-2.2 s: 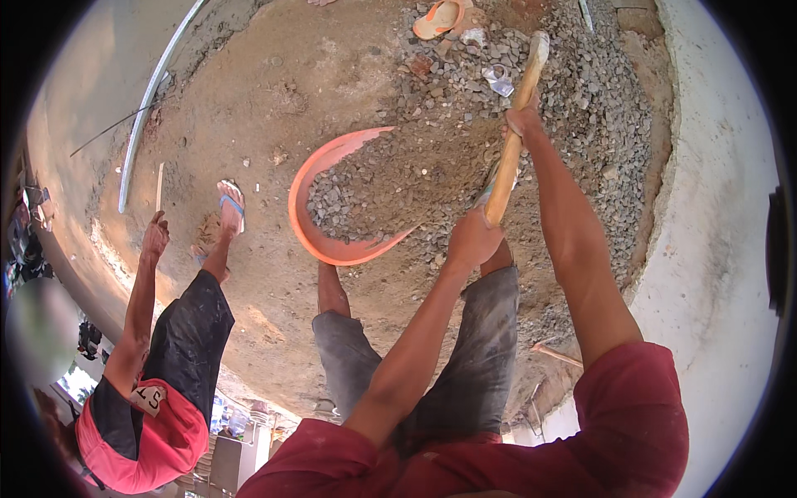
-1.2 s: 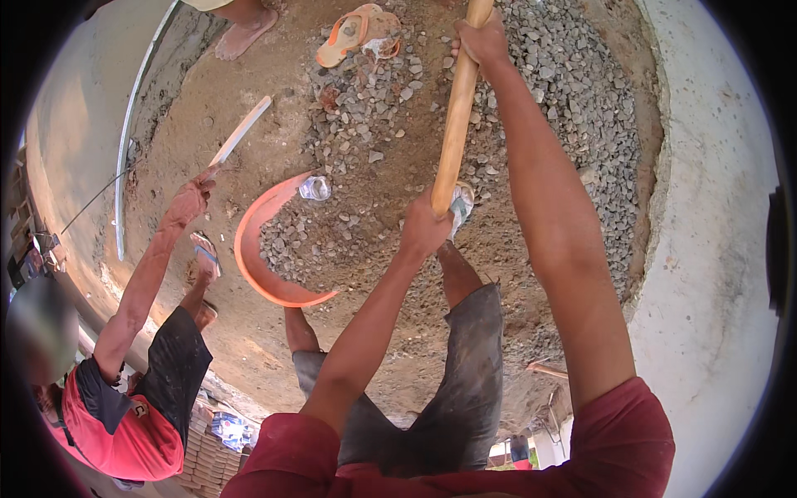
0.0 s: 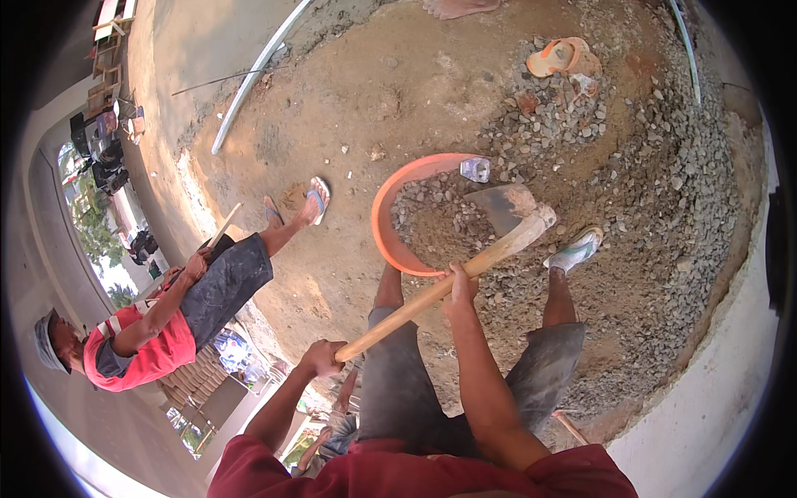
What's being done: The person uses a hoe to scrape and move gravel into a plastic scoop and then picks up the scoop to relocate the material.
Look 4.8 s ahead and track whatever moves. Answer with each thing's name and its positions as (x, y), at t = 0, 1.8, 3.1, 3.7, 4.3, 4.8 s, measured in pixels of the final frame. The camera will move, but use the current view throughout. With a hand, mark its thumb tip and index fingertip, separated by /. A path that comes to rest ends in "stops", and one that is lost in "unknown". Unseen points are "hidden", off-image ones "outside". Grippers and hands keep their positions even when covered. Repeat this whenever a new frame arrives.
wooden-handled hoe: (479, 261) (584, 212) (438, 278) (667, 174) (514, 245) (467, 250)
left hand: (341, 363)/(348, 352) (428, 338)/(433, 324) (311, 376)/(317, 368) (643, 252)/(641, 236) (408, 331)/(416, 314) (325, 314)/(334, 305)
right hand: (449, 264)/(453, 265) (559, 202)/(564, 205) (421, 277)/(426, 280) (665, 140)/(676, 145) (500, 235)/(505, 240) (463, 230)/(476, 237)

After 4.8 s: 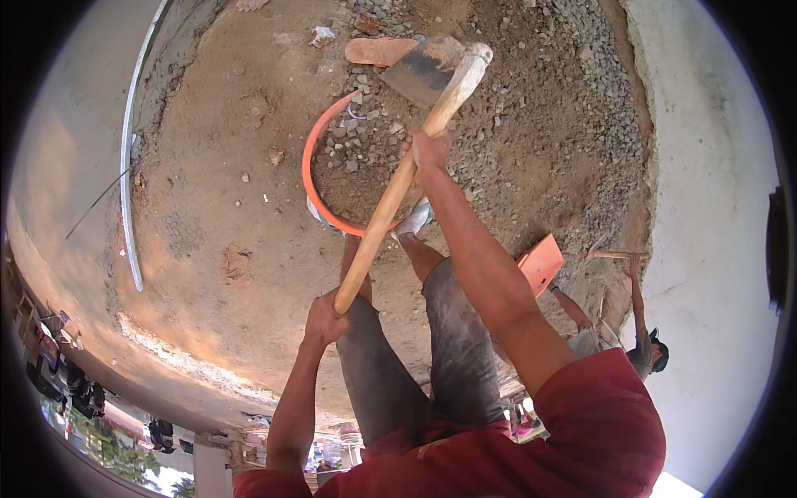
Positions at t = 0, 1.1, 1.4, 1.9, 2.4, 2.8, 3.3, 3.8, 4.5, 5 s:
wooden-handled hoe: (427, 137) (392, 211) (525, 190) (484, 167) (365, 219) (520, 186) (496, 214) (377, 234) (454, 341) (413, 334)
left hand: (348, 307)/(349, 291) (309, 375)/(307, 368) (460, 259)/(460, 240) (452, 256)/(448, 238) (259, 352)/(259, 339) (470, 254)/(470, 238) (472, 286)/(467, 266) (196, 326)/(198, 311) (332, 311)/(336, 292) (367, 360)/(367, 338)
right hand: (409, 127)/(423, 127) (400, 224)/(403, 223) (533, 182)/(536, 185) (478, 173)/(485, 173) (356, 234)/(366, 232) (533, 190)/(536, 194) (492, 215)/(490, 216) (386, 230)/(384, 231) (442, 340)/(443, 336) (400, 359)/(400, 355)

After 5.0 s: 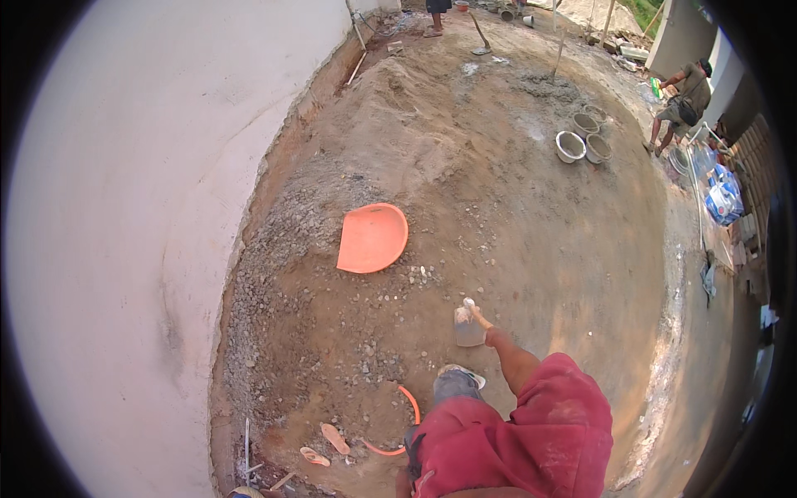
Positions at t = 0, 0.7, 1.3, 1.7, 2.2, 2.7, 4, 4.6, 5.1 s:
wooden-handled hoe: (473, 319) (475, 324) (475, 324) (475, 324) (475, 324) (475, 324) (475, 324) (481, 325) (410, 254)
orange plastic scoop: (372, 238) (372, 238) (372, 238) (372, 238) (372, 254) (409, 349) (391, 321) (380, 313) (380, 313)
left hand: (405, 459)/(403, 454) (399, 484)/(401, 478) (383, 487)/(384, 484) (407, 444)/(407, 441) (401, 346)/(403, 348) (415, 381)/(410, 382) (380, 344)/(376, 344) (423, 362)/(419, 361) (430, 293)/(423, 292)
right hand: (482, 343)/(483, 339) (486, 370)/(489, 366) (478, 376)/(477, 370) (410, 265)/(415, 258) (393, 261)/(397, 263) (417, 359)/(429, 362) (407, 317)/(408, 316) (487, 339)/(502, 337) (440, 270)/(443, 268)

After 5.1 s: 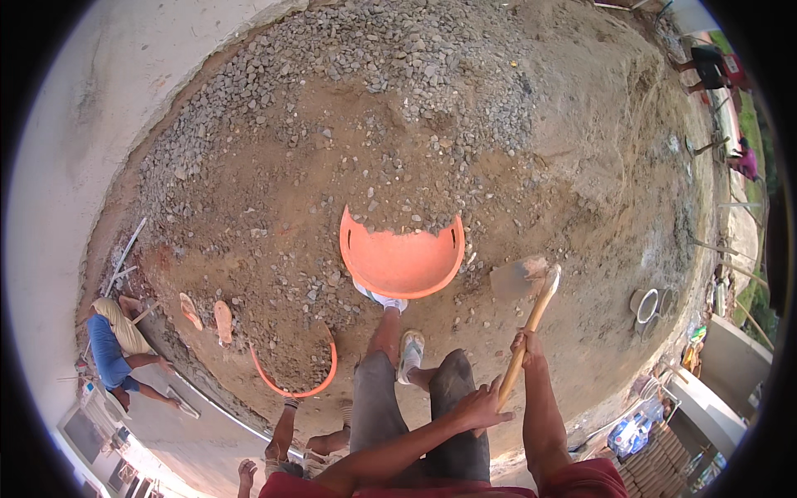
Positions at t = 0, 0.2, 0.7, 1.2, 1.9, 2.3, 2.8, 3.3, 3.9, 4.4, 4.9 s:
wooden-handled hoe: (530, 324) (575, 280) (492, 123) (446, 53) (420, 186) (487, 141) (531, 53) (486, 103) (419, 250) (380, 119) (399, 186)
left hand: (498, 402)/(491, 379) (465, 384)/(471, 356) (434, 313)/(428, 307) (493, 143)/(486, 140) (419, 340)/(411, 331) (456, 299)/(450, 295) (528, 100)/(518, 95) (486, 196)/(469, 179) (408, 415)/(402, 409) (446, 192)/(441, 191) (465, 320)/(455, 312)
right hand: (515, 332)/(519, 334) (548, 289)/(551, 292) (467, 128)/(476, 129) (422, 30)/(431, 28) (409, 201)/(415, 200) (471, 148)/(476, 145) (526, 54)/(527, 53) (476, 120)/(478, 120) (403, 270)/(409, 262) (339, 121)/(342, 102) (406, 191)/(417, 177)

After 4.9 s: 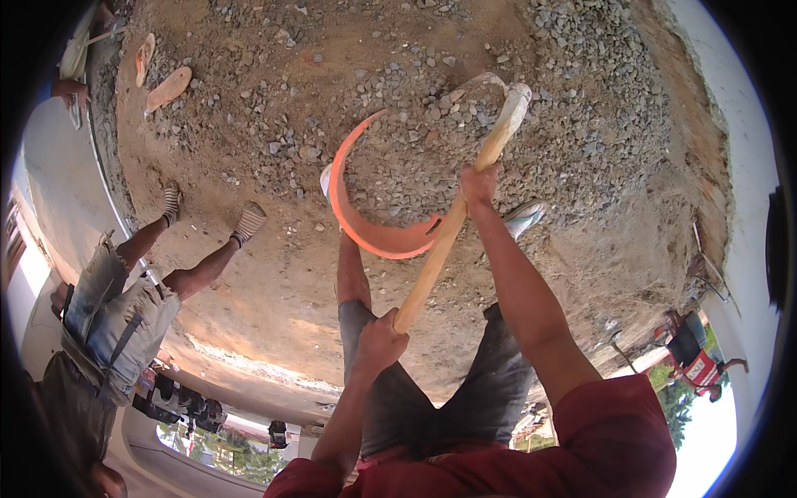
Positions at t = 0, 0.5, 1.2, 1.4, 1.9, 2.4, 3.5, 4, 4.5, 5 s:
wooden-handled hoe: (473, 181) (432, 161) (400, 244) (438, 160) (517, 180) (429, 252) (461, 245) (520, 261) (583, 239) (466, 256)
left hand: (397, 338)/(394, 320) (373, 328)/(371, 316) (334, 394)/(336, 386) (414, 333)/(411, 330) (503, 309)/(498, 306) (339, 389)/(337, 380) (354, 361)/(352, 350) (379, 362)/(381, 354) (514, 289)/(514, 274) (344, 364)/(344, 348)
right hand: (459, 168)/(479, 167) (412, 162)/(429, 154) (380, 253)/(402, 242) (422, 165)/(444, 151) (503, 156)/(521, 149) (415, 245)/(432, 239) (453, 224)/(459, 226) (513, 259)/(518, 256) (588, 217)/(586, 220) (453, 236)/(461, 238)

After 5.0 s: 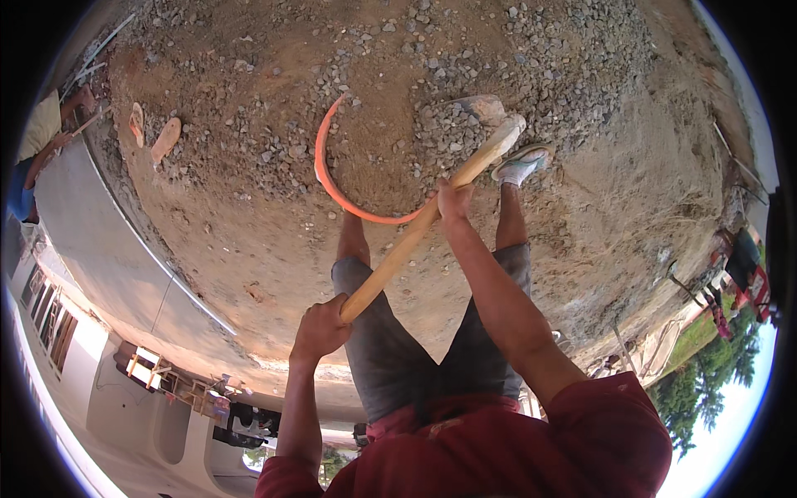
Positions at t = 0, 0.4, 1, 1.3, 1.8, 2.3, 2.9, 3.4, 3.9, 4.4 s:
wooden-handled hoe: (448, 193) (470, 151) (460, 140) (414, 190) (403, 124) (409, 113) (342, 231) (432, 264) (508, 268) (514, 298)
left hand: (347, 323)/(345, 307) (359, 299)/(356, 290) (380, 238)/(382, 226) (321, 325)/(321, 316) (326, 267)/(321, 257) (350, 212)/(347, 202) (238, 315)/(237, 305) (320, 358)/(316, 343) (276, 347)/(280, 340) (312, 362)/(311, 353)
right hand: (437, 180)/(448, 180) (444, 156)/(458, 153) (470, 123)/(470, 130) (401, 189)/(425, 189) (382, 126)/(389, 126) (421, 95)/(420, 106) (317, 233)/(327, 232) (411, 255)/(422, 255) (504, 306)/(510, 284) (491, 334)/(497, 323)

